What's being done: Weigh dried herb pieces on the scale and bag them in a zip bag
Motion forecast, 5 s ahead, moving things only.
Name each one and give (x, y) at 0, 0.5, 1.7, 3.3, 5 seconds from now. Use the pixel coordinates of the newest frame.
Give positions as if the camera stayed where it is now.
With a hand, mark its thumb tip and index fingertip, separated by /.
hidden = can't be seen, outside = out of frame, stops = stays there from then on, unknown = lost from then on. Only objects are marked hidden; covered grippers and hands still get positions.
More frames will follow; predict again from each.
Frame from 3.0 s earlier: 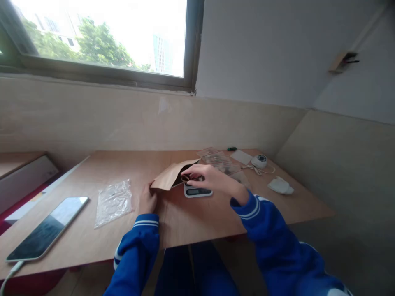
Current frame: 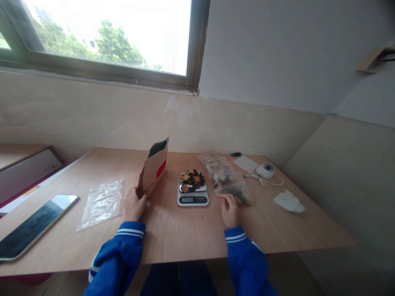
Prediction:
brown paper pouch: (154, 168) (144, 165) (149, 159) (135, 168) (135, 168)
clear zip bag: (102, 204) (102, 204) (102, 204) (106, 201) (145, 195)
left hand: (146, 191)/(141, 188) (142, 188)/(135, 188) (132, 171)/(133, 168) (113, 215)/(111, 219) (172, 182)/(176, 179)
right hand: (224, 199)/(218, 197) (223, 200)/(217, 200) (223, 202)/(216, 202) (217, 201)/(209, 200) (182, 169)/(183, 168)

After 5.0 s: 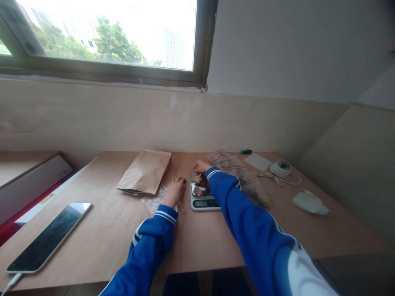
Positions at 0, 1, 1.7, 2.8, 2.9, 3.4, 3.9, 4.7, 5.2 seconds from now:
clear zip bag: (158, 200) (158, 200) (165, 203) (195, 220) (193, 224) (194, 240) (199, 251) (203, 247) (202, 242)
left hand: (184, 184)/(187, 181) (201, 182)/(201, 179) (172, 223)/(171, 215) (189, 238)/(194, 229) (189, 243)/(196, 245) (198, 257)/(202, 266) (201, 257)/(202, 270) (213, 257)/(214, 273) (186, 231)/(186, 218)
right hand: (192, 170)/(194, 169) (227, 190)/(224, 189) (234, 242)/(227, 240) (201, 230)/(198, 233) (201, 233)/(198, 234) (206, 246)/(202, 244) (206, 260)/(205, 260) (220, 251)/(218, 250) (226, 265)/(222, 259)

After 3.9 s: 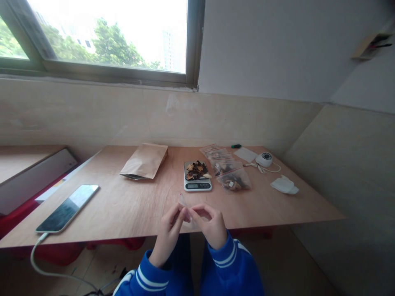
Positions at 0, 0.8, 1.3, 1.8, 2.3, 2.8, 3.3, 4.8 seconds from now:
clear zip bag: (186, 210) (189, 206) (189, 205) (198, 233) (194, 211) (198, 193) (195, 196) (181, 187)
left hand: (186, 211)/(187, 221) (194, 208)/(195, 219) (177, 196)/(177, 191) (193, 205)/(193, 205) (190, 206)/(190, 207) (187, 190)/(185, 174) (182, 180)/(182, 175) (163, 182)/(166, 183)
right hand: (189, 210)/(189, 214) (199, 204)/(199, 207) (202, 212)/(201, 212) unknown

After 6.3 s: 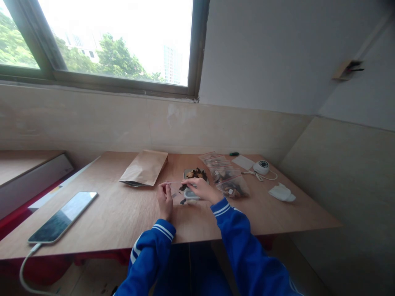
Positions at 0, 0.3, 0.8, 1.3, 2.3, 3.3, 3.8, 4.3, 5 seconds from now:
dried herb pieces: (196, 174) (196, 174) (196, 174) (196, 174) (195, 173) (195, 175) (182, 198) stops
left hand: (167, 186)/(169, 186) (167, 186)/(169, 187) (166, 186)/(169, 185) (166, 186)/(168, 185) (161, 190)/(161, 188) (165, 189)/(166, 188) (171, 191)/(174, 189) stops
right hand: (188, 185)/(180, 184) (192, 182)/(183, 183) (179, 221)/(177, 222) (189, 178)/(186, 177) (192, 178)/(188, 177) (180, 190)/(176, 189) (199, 179)/(198, 172) (203, 176)/(199, 176) (188, 177)/(183, 173)

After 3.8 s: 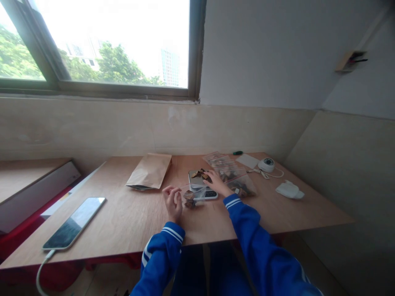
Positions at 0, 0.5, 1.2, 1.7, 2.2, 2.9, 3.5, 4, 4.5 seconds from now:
right hand: (205, 179)/(203, 173) (209, 176)/(204, 176) (194, 178)/(189, 175) (209, 178)/(210, 173) (204, 171)/(201, 171) (202, 174)/(200, 174) (202, 176)/(198, 172) (200, 176)/(196, 175) (193, 179)/(190, 177)

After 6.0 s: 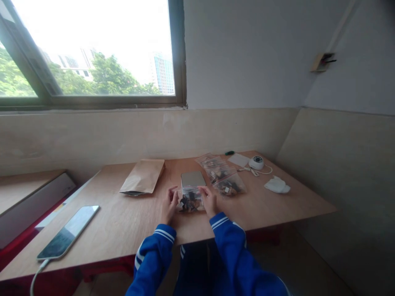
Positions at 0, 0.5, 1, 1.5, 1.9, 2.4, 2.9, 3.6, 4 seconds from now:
left hand: (178, 192)/(178, 188) (174, 191)/(176, 195) (179, 193)/(179, 195) (179, 192)/(179, 196) (178, 192)/(180, 192) (179, 192)/(180, 195) (182, 193)/(182, 192) (181, 193)/(180, 195) (181, 194)/(180, 196)
right hand: (201, 188)/(198, 188) (203, 188)/(202, 190) (209, 188)/(208, 189) stops

